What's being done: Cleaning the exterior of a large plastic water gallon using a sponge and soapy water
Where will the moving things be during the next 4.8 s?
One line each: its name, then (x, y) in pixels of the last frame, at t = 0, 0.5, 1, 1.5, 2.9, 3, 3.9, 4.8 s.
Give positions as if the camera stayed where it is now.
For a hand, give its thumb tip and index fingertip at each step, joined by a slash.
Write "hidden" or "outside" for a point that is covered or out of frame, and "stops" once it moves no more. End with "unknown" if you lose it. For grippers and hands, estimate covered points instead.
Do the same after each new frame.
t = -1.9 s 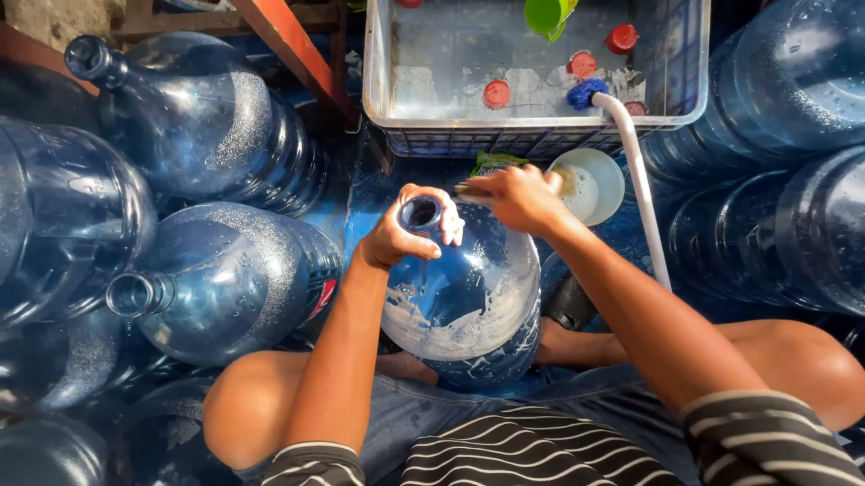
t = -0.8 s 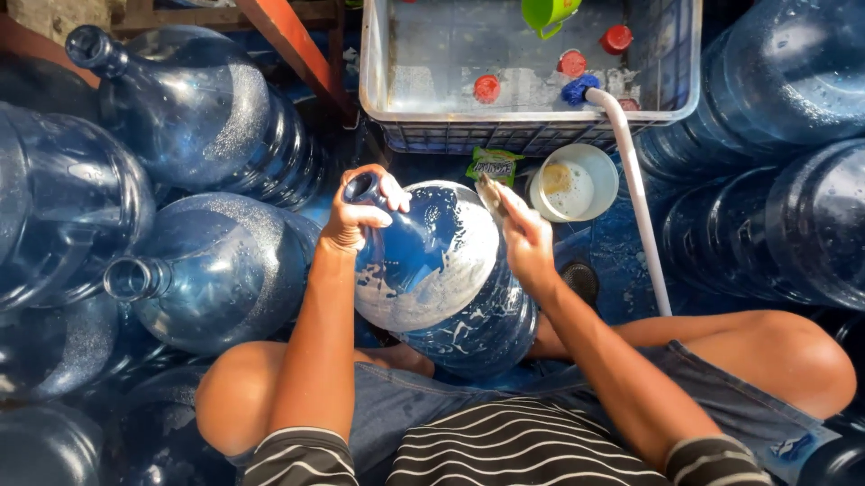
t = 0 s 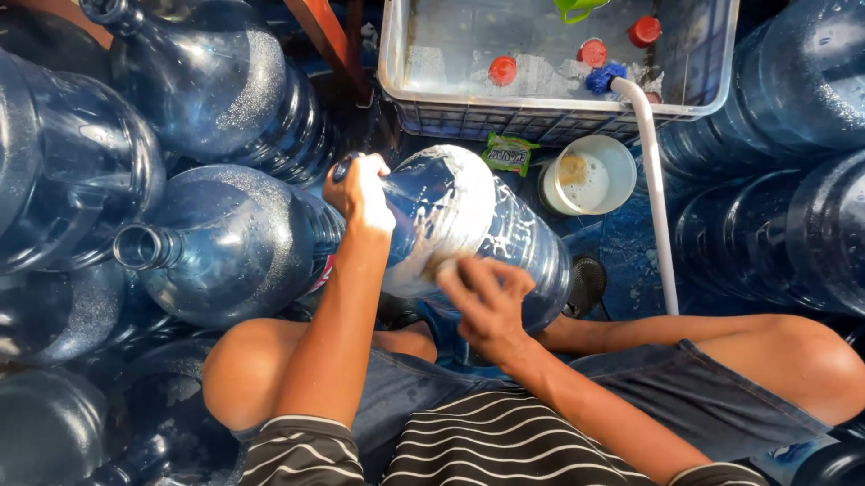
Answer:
soapy blue water gallon: (457, 235) (456, 234) (475, 218) (455, 216) (443, 227) (443, 223) (450, 226) (453, 218)
brownish scrubbing sponge: (443, 266) (577, 179) (565, 188) (510, 211) (507, 195) (518, 221) (510, 195) (505, 218)
left hand: (382, 168)/(352, 158) (374, 172)/(340, 176) (432, 199)/(408, 187) (363, 157)/(340, 164) (376, 165)/(362, 156) (368, 165)/(355, 156) (384, 163)/(369, 152) (351, 150)/(333, 154)
right hand: (467, 302)/(433, 276) (588, 192)/(586, 175) (571, 194)/(569, 187) (502, 244)/(512, 208) (509, 215)/(514, 188) (509, 243)/(516, 215) (505, 216)/(514, 190) (494, 240)/(502, 215)

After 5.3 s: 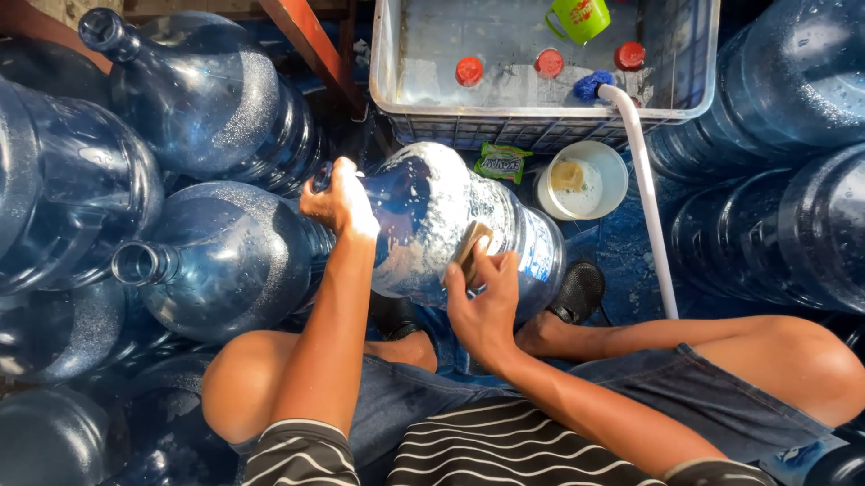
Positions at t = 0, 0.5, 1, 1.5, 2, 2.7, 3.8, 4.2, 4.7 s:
brownish scrubbing sponge: (472, 247) (487, 197) (456, 229) (444, 285) (472, 252) (488, 252) (505, 264) (509, 204) (524, 221)
left hand: (344, 165)/(330, 170) (354, 166)/(337, 166) (347, 170)/(329, 171) (339, 167)/(324, 172) (332, 176)/(317, 183) (330, 177)/(311, 186) (339, 173)/(324, 175) (355, 175)/(333, 170) (366, 174)/(341, 166)
right hand: (448, 266)/(465, 246) (477, 219)/(493, 197) (472, 260)/(463, 228) (470, 295)/(440, 288) (487, 280)/(470, 250) (515, 277)/(489, 252) (532, 307)/(505, 265) (523, 232)/(510, 196) (516, 241)/(525, 221)

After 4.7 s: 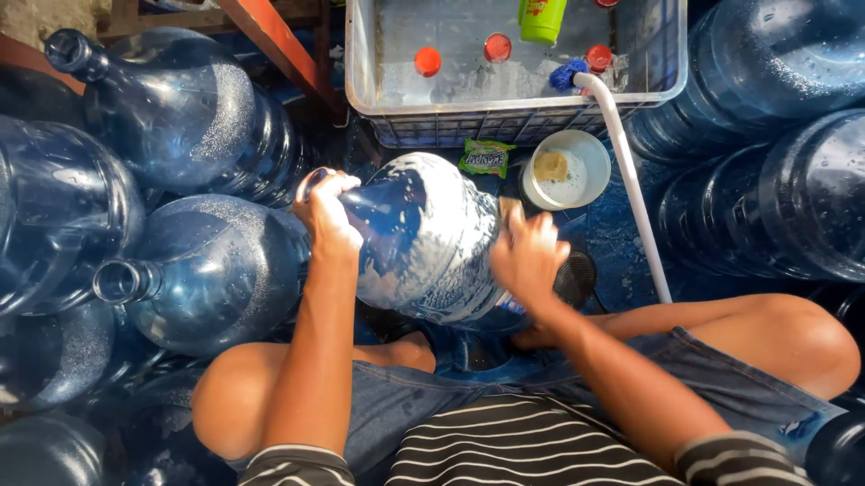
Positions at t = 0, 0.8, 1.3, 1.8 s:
soapy blue water gallon: (430, 240) (441, 226) (438, 232) (426, 232)
brownish scrubbing sponge: (510, 212) (502, 228) (476, 156) (470, 174)
left hand: (346, 176)/(320, 170) (370, 164)/(341, 156) (384, 197)/(353, 177) (354, 182)/(323, 178)
right hand: (503, 232)/(510, 212) (486, 256)/(495, 249) (488, 174)/(496, 171) (481, 201)/(478, 173)

